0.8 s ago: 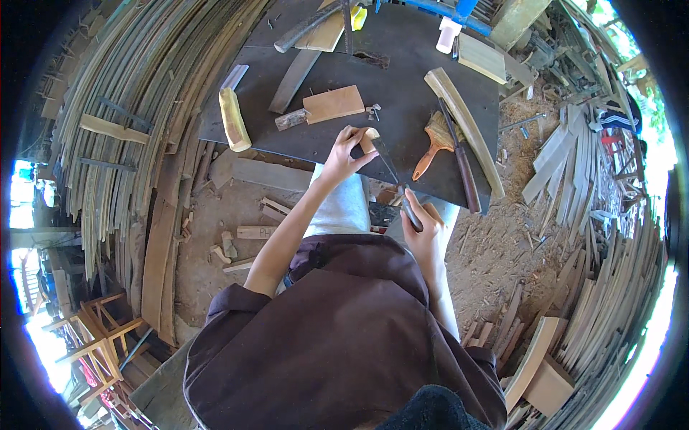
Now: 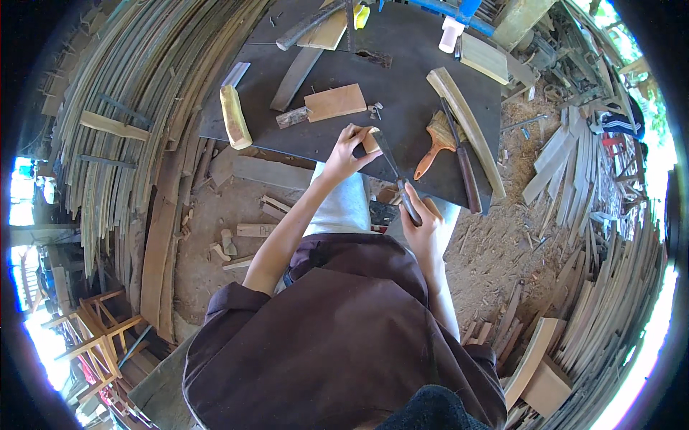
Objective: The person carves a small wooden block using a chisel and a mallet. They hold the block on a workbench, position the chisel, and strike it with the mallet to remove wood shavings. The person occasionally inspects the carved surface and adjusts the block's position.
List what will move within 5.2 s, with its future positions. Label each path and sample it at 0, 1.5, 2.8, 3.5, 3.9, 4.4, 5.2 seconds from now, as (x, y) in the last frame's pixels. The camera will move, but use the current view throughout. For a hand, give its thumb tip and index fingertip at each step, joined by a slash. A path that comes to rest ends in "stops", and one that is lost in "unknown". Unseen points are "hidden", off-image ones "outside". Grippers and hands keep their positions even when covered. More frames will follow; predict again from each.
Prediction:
small wooden block: (370, 140) (377, 150) stops
chisel with dark wooden handle: (401, 184) (407, 202) (404, 199) (401, 196) (413, 203) (417, 201) (406, 197)
left hand: (377, 153)/(371, 129) (377, 162)/(370, 142) stops
right hand: (405, 207)/(409, 182) (412, 233)/(415, 206) (411, 230)/(416, 200) (408, 226)/(411, 198) (419, 235)/(425, 206) (423, 233)/(428, 205) (412, 225)/(415, 198)

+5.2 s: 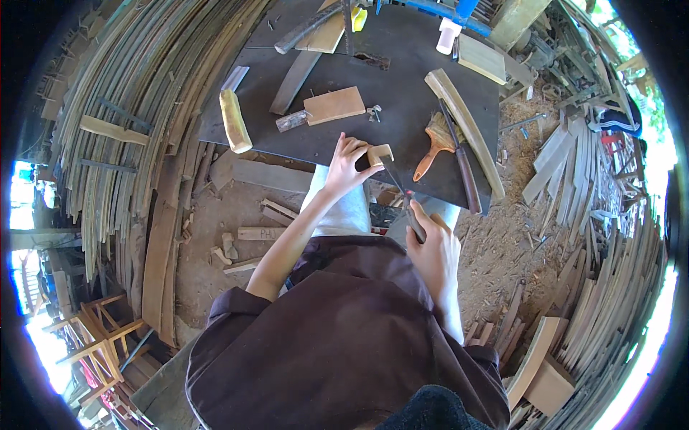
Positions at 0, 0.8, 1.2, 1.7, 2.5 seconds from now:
chisel with dark wooden handle: (406, 199) (426, 186) (411, 202) (401, 190) (400, 189)
left hand: (380, 169)/(370, 150) (368, 159)/(372, 135) (377, 168)/(366, 136) (378, 169)/(373, 143) (381, 171)/(370, 144)
right hand: (412, 227)/(415, 200) (429, 216)/(437, 191) (416, 231)/(420, 206) (409, 222)/(411, 195) (409, 218)/(411, 191)

